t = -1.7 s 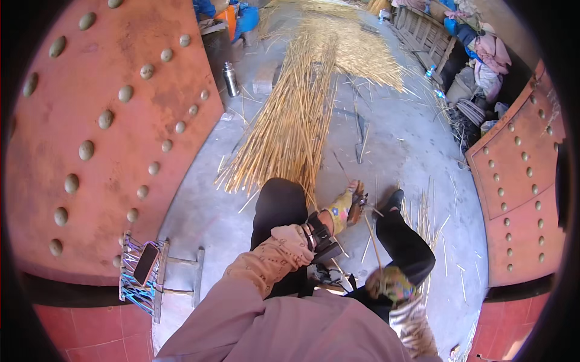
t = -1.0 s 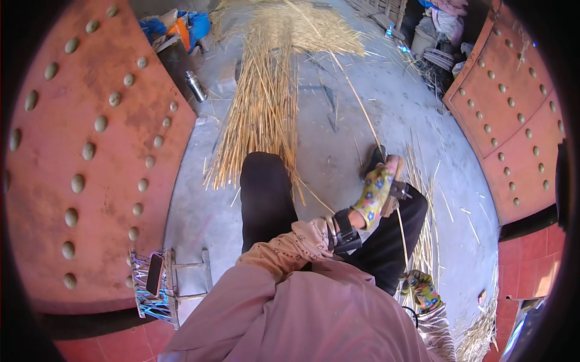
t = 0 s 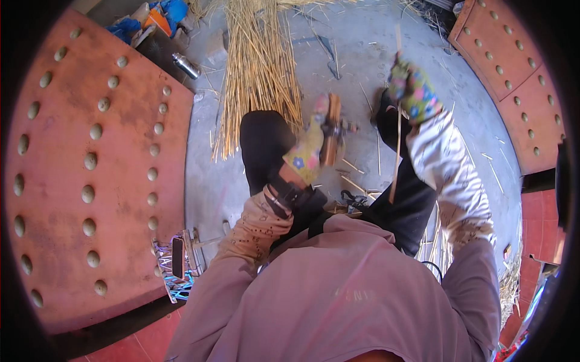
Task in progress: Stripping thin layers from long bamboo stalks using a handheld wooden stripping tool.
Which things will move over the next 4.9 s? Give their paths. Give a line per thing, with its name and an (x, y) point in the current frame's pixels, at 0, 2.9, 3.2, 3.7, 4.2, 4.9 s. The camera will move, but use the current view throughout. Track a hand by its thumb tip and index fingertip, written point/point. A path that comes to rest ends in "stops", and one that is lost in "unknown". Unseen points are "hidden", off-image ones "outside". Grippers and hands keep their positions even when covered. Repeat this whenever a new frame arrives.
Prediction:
wooden stripping tool: (333, 129) (297, 87) (342, 95) (265, 72) (255, 96) (246, 94)
long bamboo stalk: (400, 100) (313, 102) (340, 97) hidden hidden hidden
left hand: (320, 100)/(337, 115) (303, 80)/(300, 81) (327, 80)/(341, 86) (242, 70)/(257, 69) (229, 89)/(250, 92) (231, 87)/(251, 91)
right hand: (400, 57)/(391, 58) (409, 209)/(402, 205) (405, 162)/(389, 164) (472, 194)/(476, 181) (309, 127)/(306, 123) (322, 117)/(322, 118)

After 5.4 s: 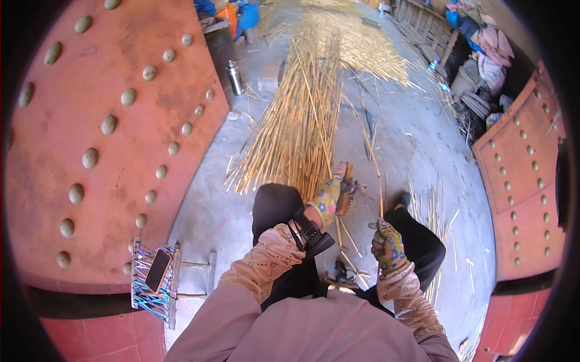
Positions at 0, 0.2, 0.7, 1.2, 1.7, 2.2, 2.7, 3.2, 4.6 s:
wooden stripping tool: (346, 188) (355, 224) (359, 247) (357, 267) (354, 272) (367, 251) (395, 189) (376, 152) (349, 164)
long bamboo stalk: (372, 149) (398, 152) (467, 148) (424, 174) (423, 186) (427, 163) (401, 141) (379, 164) (359, 186)
left hand: (339, 165)/(350, 183) (356, 196)/(362, 212) (362, 220)/(367, 241) (367, 255)/(373, 249) (368, 242)/(369, 261) (380, 225)/(379, 234) (382, 162)/(390, 184) (356, 141)/(364, 142) (337, 162)/(346, 161)
right hand: (382, 220)/(375, 225) (400, 240)/(391, 250) (439, 240)/(429, 226) (409, 218)/(398, 210) (436, 152)/(427, 149) (431, 144)/(425, 144) (416, 192)/(405, 188) (409, 293)/(405, 296) (410, 312)/(402, 316)

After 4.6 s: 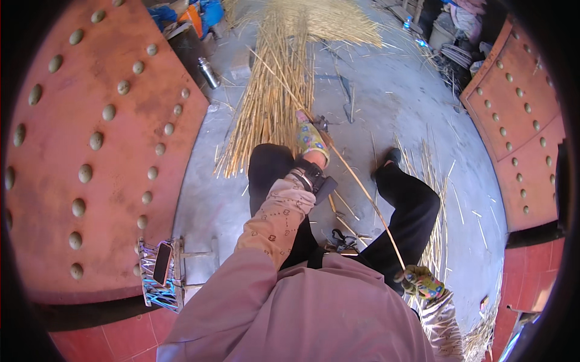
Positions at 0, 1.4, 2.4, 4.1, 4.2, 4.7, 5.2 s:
wooden stripping tool: (321, 127) (277, 104) (270, 118) (329, 220) (326, 222) (342, 147) (330, 107)
long bamboo stalk: hidden hidden (308, 108) (402, 114) (388, 120) (343, 98) (318, 96)
left hand: (308, 126)/(319, 125) (254, 97)/(272, 100) (254, 104)/(271, 115) (334, 193)/(343, 214) (332, 193)/(340, 214) (330, 118)/(340, 139) (313, 106)/(324, 114)
right hand: (410, 269)/(402, 274) (454, 253)/(458, 240) (309, 132)/(308, 132) (423, 73)/(415, 74) (406, 81)/(397, 83) (370, 143)/(365, 137) (403, 241)/(396, 245)

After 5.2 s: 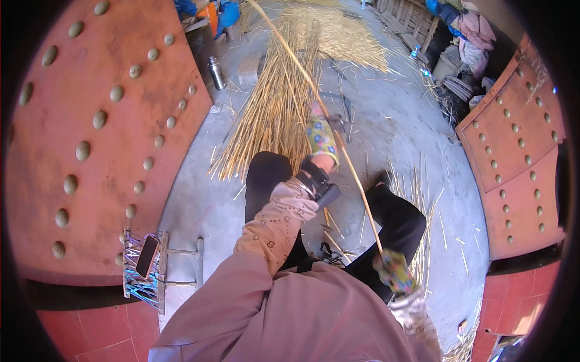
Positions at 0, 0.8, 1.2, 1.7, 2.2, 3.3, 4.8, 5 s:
wooden stripping tool: (334, 125) (316, 128) (337, 140) (354, 170) (351, 173) (312, 122) (329, 167) (322, 195)
long bamboo stalk: (326, 113) (311, 125) (329, 126) (347, 152) (347, 166) hidden hidden hidden
long bamboo stalk: (309, 131) (309, 131) (309, 131) (309, 131) (309, 131) (309, 131) (358, 93) (370, 88)
left hand: (319, 122)/(328, 131) (303, 129)/(312, 131) (324, 137)/(325, 136) (350, 156)/(354, 162) (338, 158)/(347, 166) (299, 113)/(308, 113) (325, 144)/(334, 162) (318, 172)/(327, 193)
right hand: (391, 258)/(383, 261) (387, 280)/(383, 278) (377, 237)/(370, 243) (372, 213)/(361, 219) (378, 248)/(373, 244) (440, 254)/(447, 245) (366, 142)/(364, 150) (374, 95)/(371, 105)

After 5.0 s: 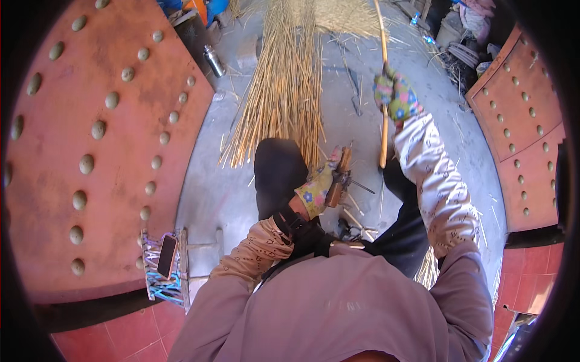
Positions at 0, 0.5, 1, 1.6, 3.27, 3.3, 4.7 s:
wooden stripping tool: (340, 178) (341, 192) (352, 203) (361, 121) (343, 117) (343, 122) (393, 168)
long bamboo stalk: (385, 63) (367, 85) (392, 84) (339, 61) (346, 114) (348, 119) (399, 160)
left hand: (334, 154)/(344, 175) (331, 163)/(340, 187) (348, 164)/(354, 192) (355, 93)/(366, 113) (341, 116)/(344, 120) (344, 121)/(342, 125) (383, 144)/(391, 158)
right hand: (384, 69)/(383, 79) (369, 96)/(356, 103) (389, 54)/(379, 57) (377, 161)/(370, 157) (402, 256)/(397, 263) (403, 261)/(397, 268) (423, 238)/(411, 240)

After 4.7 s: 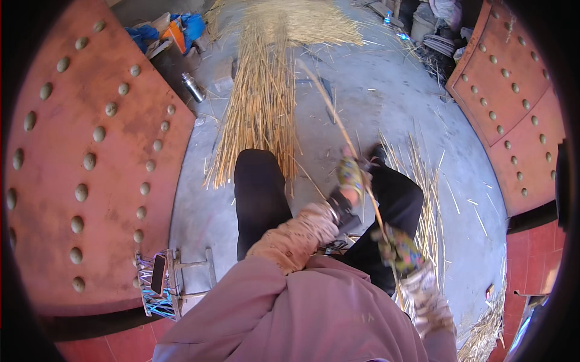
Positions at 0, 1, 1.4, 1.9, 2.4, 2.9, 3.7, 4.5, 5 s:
wooden stripping tool: (362, 167) (263, 115) (247, 135) (246, 130) (286, 147) (289, 182) (309, 216) (302, 192) (312, 153)
long bamboo stalk: hidden hidden hidden (295, 120) (289, 103) (282, 141) (339, 94) (307, 102) (303, 88)
left hand: (346, 145)/(358, 157) (239, 100)/(254, 106) (232, 122)/(249, 128) (230, 117)/(254, 127) (272, 129)/(287, 141) (273, 161)/(290, 171) (307, 187)/(321, 202) (289, 172)/(307, 189) (297, 119)/(311, 142)
right hand: (397, 237)/(385, 240) (438, 190)/(441, 183) (313, 156)/(311, 151) (311, 161)/(311, 158) (316, 187)/(308, 188) (324, 218)/(312, 214) (348, 103)/(337, 105) (313, 105)/(305, 110) (334, 94)/(324, 96)

